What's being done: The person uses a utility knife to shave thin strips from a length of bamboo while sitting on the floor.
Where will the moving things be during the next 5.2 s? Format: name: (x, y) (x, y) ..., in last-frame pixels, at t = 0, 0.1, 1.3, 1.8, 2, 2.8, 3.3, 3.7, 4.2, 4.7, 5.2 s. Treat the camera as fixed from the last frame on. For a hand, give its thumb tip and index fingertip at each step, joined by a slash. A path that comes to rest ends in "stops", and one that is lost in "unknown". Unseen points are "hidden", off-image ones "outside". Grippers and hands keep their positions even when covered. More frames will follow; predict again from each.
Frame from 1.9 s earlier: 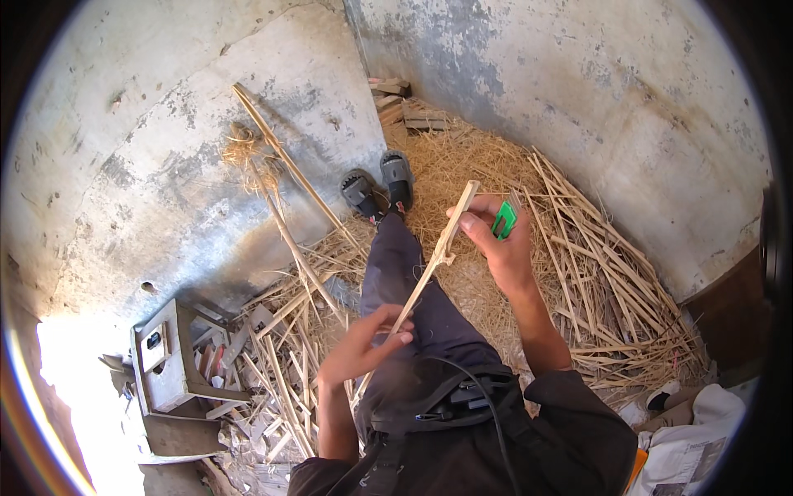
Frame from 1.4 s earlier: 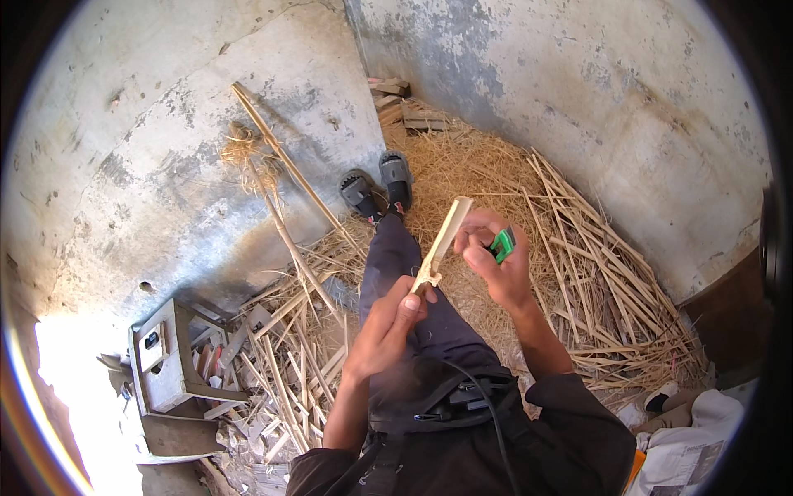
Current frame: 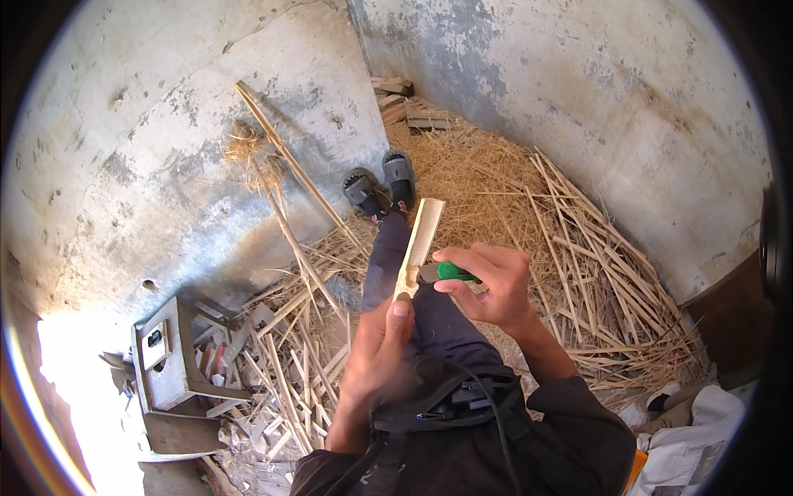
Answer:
split bamboo strip: (405, 285) (405, 285) (399, 293) (412, 326) (396, 315) (399, 305) (399, 303) (400, 304) (374, 314) (397, 306) (403, 309)
green utility knife: (451, 272) (451, 270) (445, 262) (518, 196) (474, 241) (436, 295) (434, 290) (438, 282) (478, 238) (438, 296) (440, 296)
left hand: (398, 299)/(405, 333) (400, 298)/(406, 333) (393, 303)/(398, 339) (411, 340)/(404, 362) (386, 320)/(397, 352) (390, 312)/(401, 347) (385, 310)/(397, 349) (388, 312)/(399, 348) (365, 323)/(371, 355) (388, 317)/(393, 332) (392, 319)/(398, 346)
right hand: (434, 286)/(443, 254) (436, 285)/(445, 254) (432, 272)/(442, 252) (503, 187)/(503, 187) (462, 242)/(462, 233) (425, 308)/(429, 286) (425, 302)/(430, 278) (425, 295)/(432, 275) (467, 237)/(469, 225) (430, 306)/(432, 285) (433, 299)/(435, 282)

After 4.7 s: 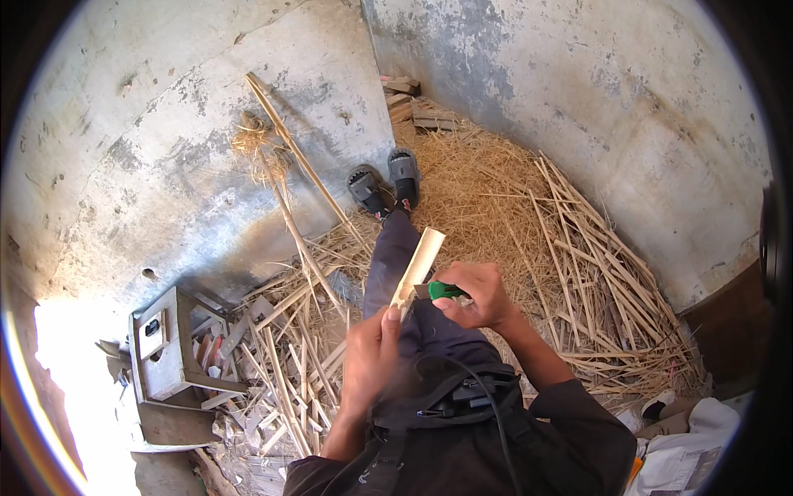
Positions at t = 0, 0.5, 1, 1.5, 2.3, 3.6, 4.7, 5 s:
split bamboo strip: (401, 300) (407, 303) (403, 308) (415, 346) (409, 310) (421, 297) (322, 299) (313, 308)
green utility knife: (442, 291) (445, 291) (440, 291) (535, 196) (476, 260) (491, 245) (502, 241) (494, 245)
left hand: (392, 311)/(396, 326) (397, 313)/(401, 341) (389, 313)/(395, 356) (396, 345)/(396, 382) (399, 317)/(405, 345) (409, 305)/(412, 332) (314, 304)/(345, 332) (303, 310)/(335, 337)
right hand: (435, 301)/(437, 281) (438, 295)/(441, 277) (436, 295)/(439, 277) (515, 200)/(513, 197) (448, 266)/(442, 245) (457, 251)/(452, 237) (482, 239)/(473, 232) (472, 243)/(463, 236)

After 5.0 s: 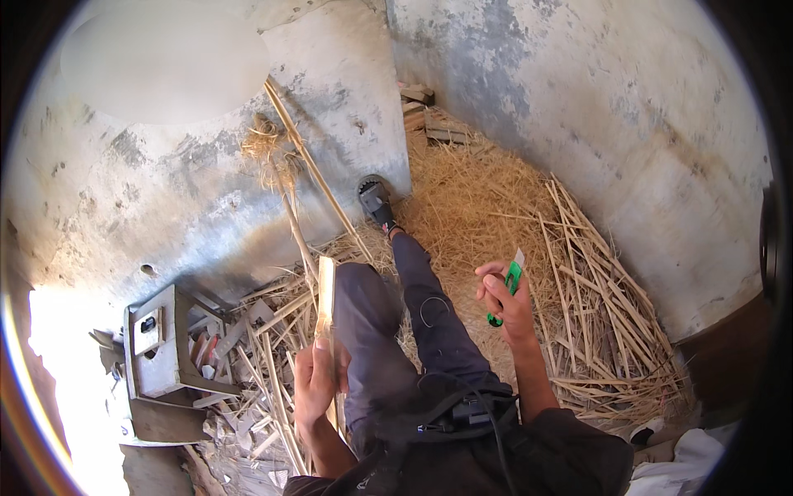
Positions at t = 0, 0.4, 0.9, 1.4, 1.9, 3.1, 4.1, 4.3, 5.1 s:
split bamboo strip: (323, 335) (315, 337) (385, 321) (370, 286) (379, 297) (375, 288) stops
green utility knife: (511, 281) (522, 248) (520, 198) (446, 211) (434, 214) (410, 246) (425, 231) (412, 245) (434, 215)
left hand: (314, 337)/(344, 364) (305, 339)/(337, 367) (334, 303)/(357, 332) (373, 244)/(396, 284) (385, 266)/(403, 287) (376, 267)/(384, 300) (381, 266)/(397, 288) (381, 271)/(393, 291) (385, 270)/(392, 295)
right hand: (489, 278)/(480, 269) (498, 246)/(486, 238) (494, 205)/(478, 196) (421, 220)/(408, 203) (404, 226)/(403, 211) (397, 255)/(401, 239) (415, 236)/(418, 226) (406, 253)/(409, 238) (425, 219)/(428, 208)

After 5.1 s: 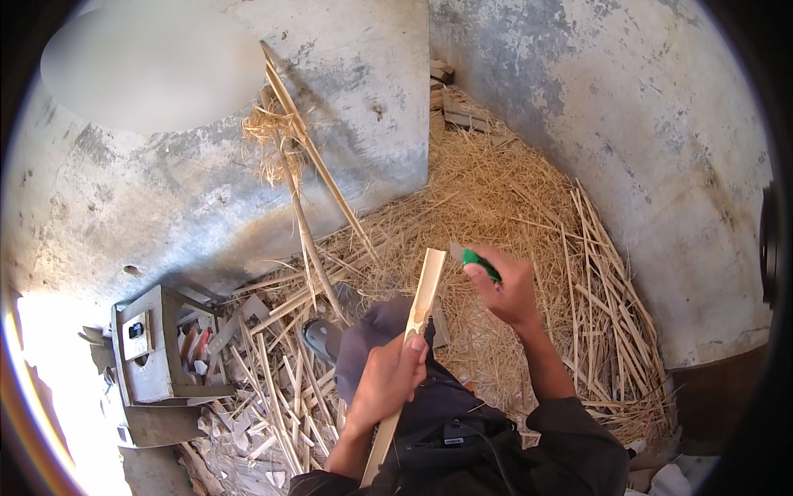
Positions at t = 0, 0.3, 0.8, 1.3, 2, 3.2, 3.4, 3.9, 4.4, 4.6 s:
split bamboo strip: (408, 357) (402, 357) (403, 357) (406, 360) (402, 357) (399, 357) (398, 358) (398, 356) (420, 375) (402, 357)
green utility knife: (477, 262) (484, 272) (465, 308) (453, 316) (446, 299) (454, 297) (443, 304) (442, 296) (502, 214) (495, 222)
left hand: (416, 335)/(421, 361) (408, 334)/(420, 365) (406, 334)/(419, 368) (411, 336)/(416, 373) (406, 332)/(409, 372) (407, 333)/(423, 354) (408, 334)/(421, 356) (407, 332)/(414, 359) (429, 358)/(430, 383) (410, 340)/(422, 368)
right hand: (468, 268)/(470, 250) (481, 280)/(478, 263) (455, 317)/(452, 296) (442, 324)/(440, 305) (438, 310)/(435, 289) (445, 304)/(444, 288) (433, 317)/(435, 296) (430, 310)/(436, 288) (487, 217)/(485, 213) (488, 222)/(484, 217)

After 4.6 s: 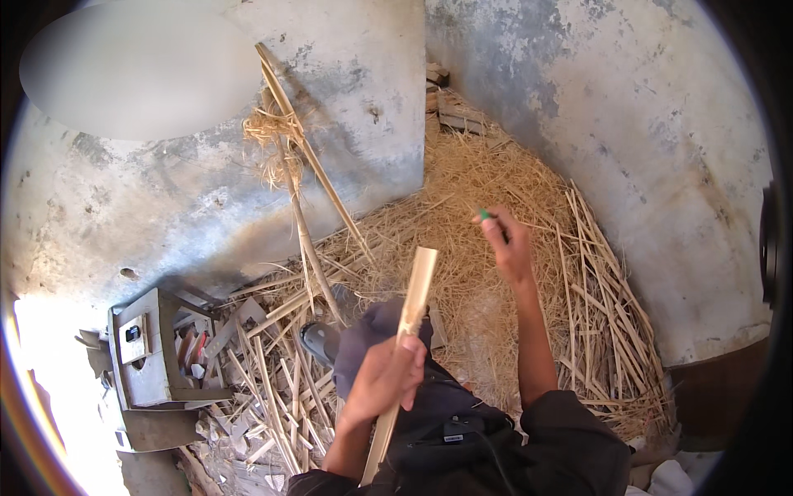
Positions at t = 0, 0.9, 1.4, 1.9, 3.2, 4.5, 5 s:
green utility knife: (491, 222) (433, 310) (433, 309) (437, 293) (464, 271) (438, 311) (451, 289)
left hand: (409, 340)/(421, 368) (383, 334)/(401, 368) (388, 334)/(402, 370) (389, 330)/(402, 369) (397, 339)/(415, 362) (419, 375)/(409, 364) (415, 384)/(412, 368)
right hand: (483, 223)/(479, 218) (427, 327)/(418, 292) (426, 319)/(420, 288) (430, 302)/(427, 270) (443, 281)/(440, 251) (433, 327)/(437, 299) (439, 306)/(446, 280)

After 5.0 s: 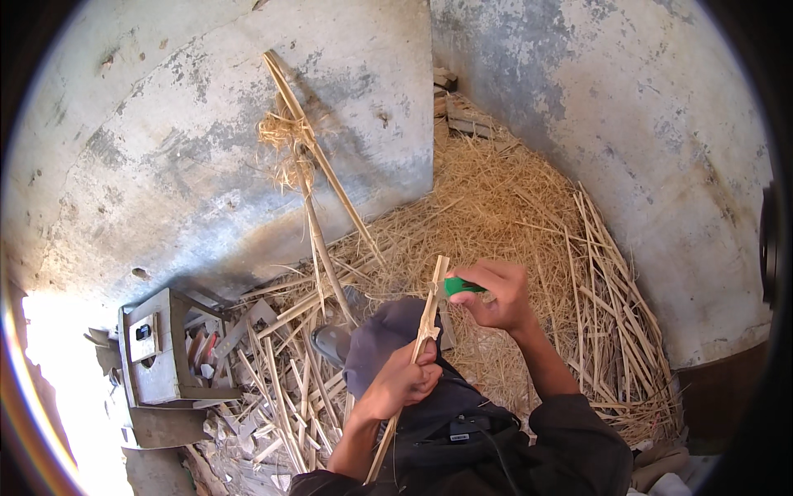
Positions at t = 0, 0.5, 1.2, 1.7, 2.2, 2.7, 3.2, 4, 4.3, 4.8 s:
green utility knife: (458, 286) (513, 224) (448, 314) (450, 308) (469, 273) (479, 273) (463, 316) (465, 311) (464, 305) (509, 256)
left hand: (423, 379)/(420, 363) (442, 381)/(431, 374) (425, 343)/(437, 341) (427, 343)/(438, 342) (429, 343)/(435, 351) (418, 343)/(429, 377) (407, 342)/(437, 373) (416, 341)/(433, 377) (415, 340)/(434, 376) (423, 348)/(453, 373)
right hand: (447, 303)/(453, 277) (507, 229)/(499, 226) (443, 330)/(444, 307) (443, 323)/(447, 299) (459, 280)/(463, 261) (469, 280)/(472, 264) (458, 329)/(457, 308) (460, 323)/(463, 299) (458, 317)/(461, 292) (503, 256)/(498, 251)

